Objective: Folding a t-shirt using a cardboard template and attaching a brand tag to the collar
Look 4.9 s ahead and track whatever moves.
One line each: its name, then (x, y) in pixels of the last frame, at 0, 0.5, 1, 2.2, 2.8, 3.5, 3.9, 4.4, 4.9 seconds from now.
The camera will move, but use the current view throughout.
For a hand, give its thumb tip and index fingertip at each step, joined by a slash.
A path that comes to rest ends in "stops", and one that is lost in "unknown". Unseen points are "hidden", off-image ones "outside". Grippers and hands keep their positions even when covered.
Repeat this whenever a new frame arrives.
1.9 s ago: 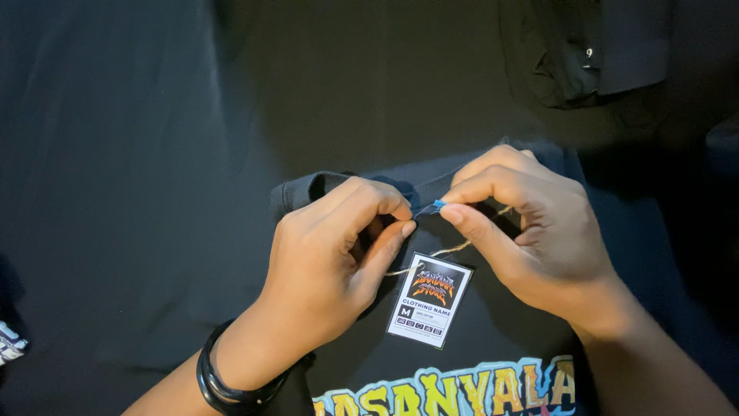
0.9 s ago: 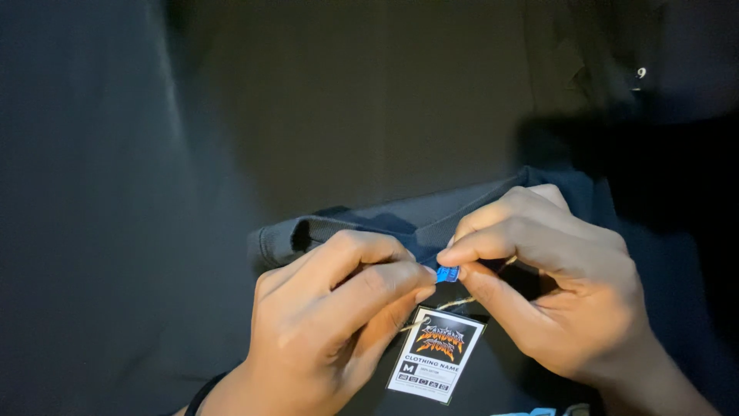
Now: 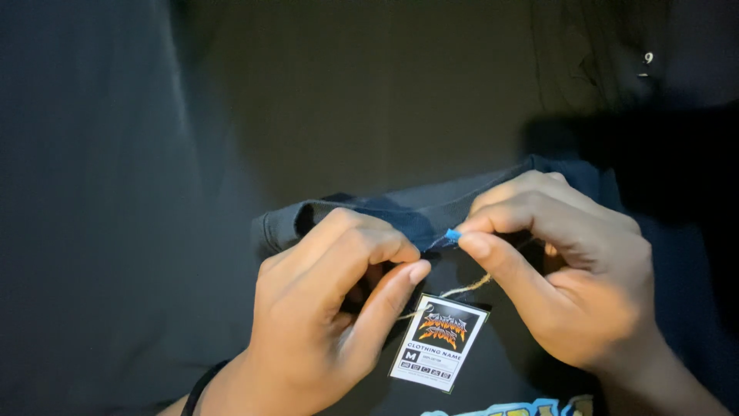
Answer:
black t-shirt with colorful lettering: (460, 367) (453, 369) (452, 366) (450, 364) (450, 361) (440, 349) (434, 328) stops
white brand tag on twine: (438, 342) (438, 342) (438, 342) (438, 342) (438, 342) (438, 342) (438, 342) (428, 294) (419, 278)
left hand: (417, 261)/(407, 271) (404, 260)/(413, 260) (407, 254)/(408, 254) (411, 252)/(408, 259) (407, 269)/(399, 291) (409, 278)/(409, 267) (369, 315)/(362, 289) (351, 321)/(355, 325) (384, 297)/(385, 290)
right hand: (468, 228)/(473, 246) (481, 233)/(467, 232) (431, 243)/(438, 235) (435, 244)/(437, 242) (492, 225)/(465, 228) (496, 263)/(476, 249) (530, 291)/(565, 226) (507, 225)/(513, 234) (471, 256)/(482, 259)

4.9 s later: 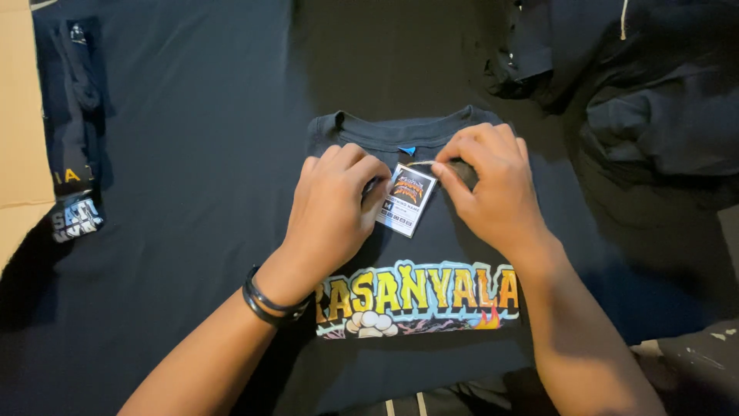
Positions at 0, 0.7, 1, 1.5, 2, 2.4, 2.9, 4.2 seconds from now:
black t-shirt with colorful lettering: (413, 225) (413, 225) (413, 225) (412, 226) (418, 227) (417, 226) (413, 224) (438, 219)
white brand tag on twine: (405, 200) (405, 222) stops
left hand: (383, 186)/(384, 179) (388, 184)/(384, 160) (334, 194)/(306, 169) (364, 196)/(331, 181) (376, 202)/(354, 174) (378, 226)/(359, 165) (387, 226)/(338, 164) (390, 230)/(369, 201)
right hand: (437, 166)/(443, 163) (467, 161)/(465, 150) (391, 258)/(404, 181) (388, 274)/(393, 206) (391, 276)/(400, 215) (400, 271)/(414, 200) (483, 223)/(509, 202) (486, 194)/(511, 182)

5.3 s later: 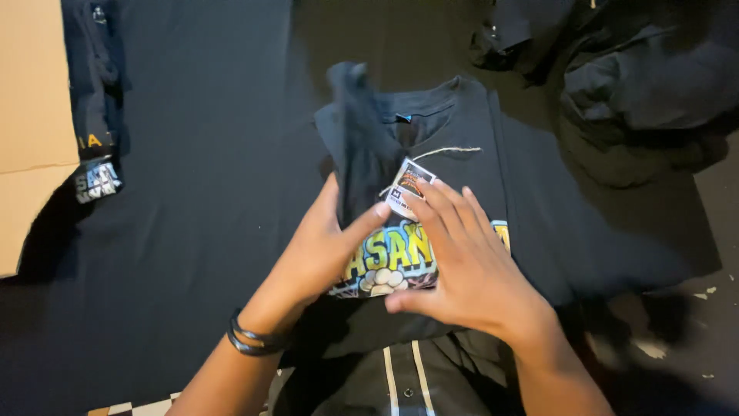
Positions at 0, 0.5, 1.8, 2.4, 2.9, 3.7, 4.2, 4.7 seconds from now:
black t-shirt with colorful lettering: (421, 194) (416, 169) (233, 138) (233, 138) (233, 138) (233, 138) (210, 107) outside
white brand tag on twine: (410, 188) (416, 160) (198, 137) (198, 137) (198, 137) (198, 137) (178, 102) outside
brown cardboard folding template: (32, 110) (32, 110) (32, 110) (73, 99) (427, 37) (420, 63) stops
left hand: (385, 204)/(373, 161) (329, 156)/(382, 137) (65, 175)/(59, 164) (73, 199)/(80, 191) (146, 182)/(157, 178) (97, 138)/(97, 137) (78, 121)/(108, 122) outside
right hand: (385, 309)/(404, 197) (454, 236)/(420, 174) (126, 208)/(111, 169) (107, 117)/(107, 118) (514, 64)/(518, 30) (236, 246)/(191, 170) (244, 145)/(208, 125) outside

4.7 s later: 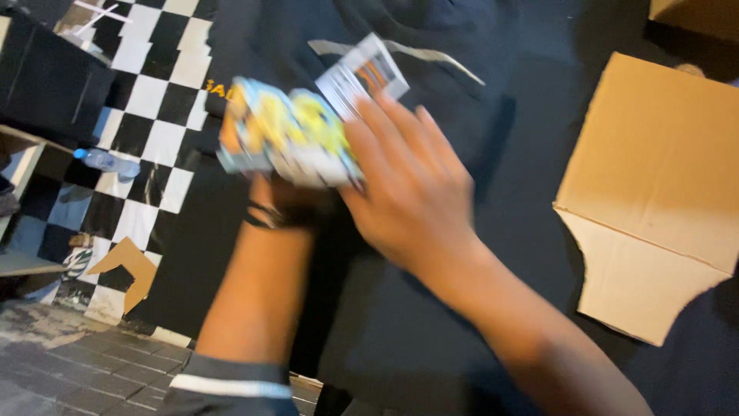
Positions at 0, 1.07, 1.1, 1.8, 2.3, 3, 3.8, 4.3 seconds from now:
black t-shirt with colorful lettering: (364, 87) (307, 78) (308, 78) (302, 80) (309, 78) (314, 85) stops
white brand tag on twine: (363, 79) (293, 83) stops
left hand: (245, 88)/(287, 77) (210, 82)/(199, 79) (215, 83)/(204, 80) (219, 83)/(210, 81) (222, 81)/(215, 74) (207, 67)/(191, 61) (314, 79)/(284, 45) (311, 80)/(283, 45)
right hand: (333, 167)/(344, 123) (344, 114)/(373, 52) (345, 113)/(376, 51) (376, 93)/(384, 98) (386, 97)/(399, 83) (388, 86)/(404, 46) (394, 60)/(411, 2) (435, 238)/(449, 186)

